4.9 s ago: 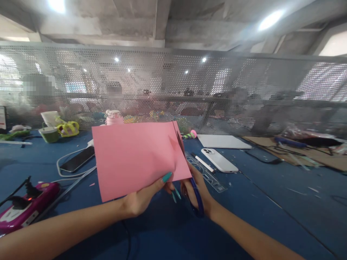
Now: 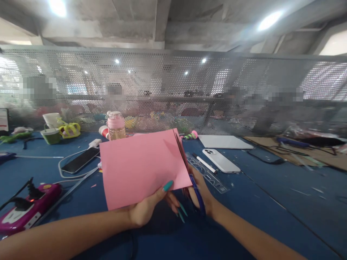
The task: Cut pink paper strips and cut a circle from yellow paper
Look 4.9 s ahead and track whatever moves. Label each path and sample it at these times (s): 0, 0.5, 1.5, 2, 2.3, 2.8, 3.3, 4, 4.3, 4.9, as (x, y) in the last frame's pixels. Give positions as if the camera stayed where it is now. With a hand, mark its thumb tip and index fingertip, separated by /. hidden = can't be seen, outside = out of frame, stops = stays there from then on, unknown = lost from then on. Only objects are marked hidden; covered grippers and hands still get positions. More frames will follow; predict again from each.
pink paper sheet: (144, 168) (144, 167) (147, 166) (145, 175) (144, 175) (143, 172) (142, 172) stops
left hand: (171, 180)/(180, 211) (172, 181)/(181, 212) (168, 185)/(182, 207) (175, 186)/(194, 214) (175, 185)/(191, 213) (170, 184)/(188, 214) (170, 185)/(187, 220) (172, 186)/(186, 220) (171, 184)/(186, 221) (172, 186)/(189, 221)

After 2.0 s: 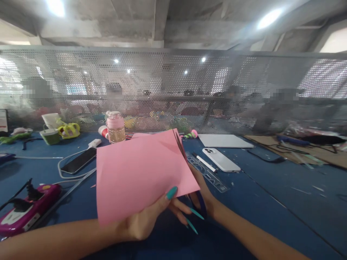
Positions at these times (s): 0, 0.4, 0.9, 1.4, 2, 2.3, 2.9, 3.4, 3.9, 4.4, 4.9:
left hand: (175, 186)/(194, 214) (175, 185)/(191, 213) (170, 184)/(188, 214) (170, 185)/(187, 220) (172, 186)/(186, 220) (171, 184)/(186, 221) (171, 186)/(189, 221) (170, 186)/(188, 220) (171, 187)/(189, 222) (170, 187)/(190, 226) (176, 192)/(194, 231)

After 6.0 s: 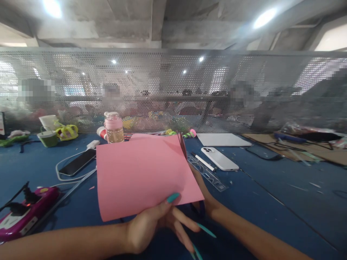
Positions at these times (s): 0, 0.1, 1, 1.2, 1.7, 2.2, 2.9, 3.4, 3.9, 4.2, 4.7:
left hand: (171, 195)/(196, 230) (170, 195)/(196, 230) (172, 196)/(197, 235) (171, 196)/(196, 232) (170, 192)/(192, 234) (171, 192)/(193, 240) (170, 195)/(190, 247) (168, 192)/(190, 246) (170, 193)/(190, 245) (169, 193)/(192, 249) (169, 192)/(190, 250)
right hand: (176, 175)/(172, 160) (175, 176)/(172, 161) (178, 172)/(172, 162) (176, 174)/(172, 163) (177, 172)/(174, 163) (180, 173)/(175, 163) (187, 164)/(173, 164) unknown

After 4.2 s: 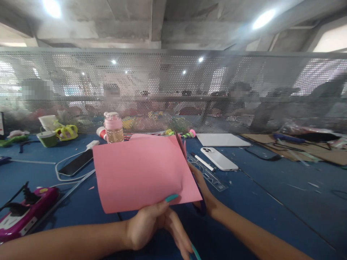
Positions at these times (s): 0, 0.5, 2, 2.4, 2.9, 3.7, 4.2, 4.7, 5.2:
pink paper sheet: (143, 174) (143, 173) (146, 162) (139, 152) (141, 159) stops
blue-handled scissors: (193, 176) (192, 175) (189, 170) (189, 167) (183, 171) (182, 175) (194, 165) stops
thin pink paper strip: (185, 147) (184, 147) (186, 148) (186, 145) (170, 174) (163, 170) (159, 169) (157, 168) (157, 167)
left hand: (168, 193)/(191, 249) (168, 192)/(189, 249) (162, 177)/(175, 213) (145, 160)/(147, 165) (162, 168)/(166, 165) (154, 162)/(151, 161) (151, 160)/(146, 164) stops
right hand: (182, 167)/(173, 165) (181, 165)/(174, 167) (178, 163)/(178, 169) (180, 162)/(182, 167) (174, 172)/(180, 182) (179, 169)/(186, 184) (192, 154)/(196, 169) (193, 157)/(195, 166) (190, 157)/(193, 167)

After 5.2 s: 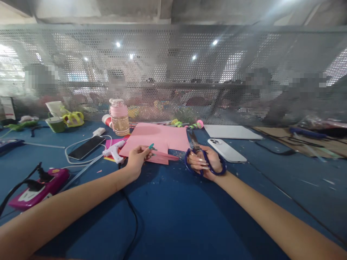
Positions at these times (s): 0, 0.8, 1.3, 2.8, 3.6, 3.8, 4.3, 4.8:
blue-handled scissors: (198, 152) (198, 151) (200, 150) (181, 168) (203, 153) (192, 156) (187, 159) (186, 160)
thin pink paper strip: (162, 155) (165, 152) (164, 151) (163, 164) (148, 139) (148, 127) (151, 135) (150, 128)
left hand: (154, 147)/(149, 150) (154, 148)/(151, 148) (157, 147)/(152, 149) (165, 168)/(165, 164) (154, 141)/(158, 131) (147, 133)/(152, 122) (156, 139)/(160, 127) (150, 131)/(156, 132)
right hand: (195, 146)/(198, 156) (184, 153)/(182, 154) (182, 151)/(186, 151) (186, 160)/(181, 163) (189, 148)/(192, 155) (179, 153)/(183, 164) (175, 159)/(181, 165) (175, 163)/(180, 165)

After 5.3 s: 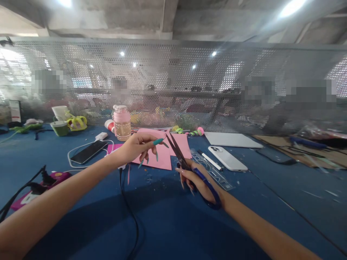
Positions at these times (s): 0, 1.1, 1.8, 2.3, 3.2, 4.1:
thin pink paper strip: (155, 143) (162, 145) (162, 145) (162, 146) (155, 147) (162, 159)
left hand: (159, 142)/(164, 144) (163, 148)/(167, 150) (161, 149)/(168, 149) (162, 149)/(169, 148) (164, 148)/(166, 149) (165, 158)/(161, 159)
right hand: (177, 169)/(181, 173) (176, 167)/(181, 174) (176, 166)/(180, 173) (177, 167)/(178, 172) (187, 167)/(193, 169) (170, 162)/(162, 166)

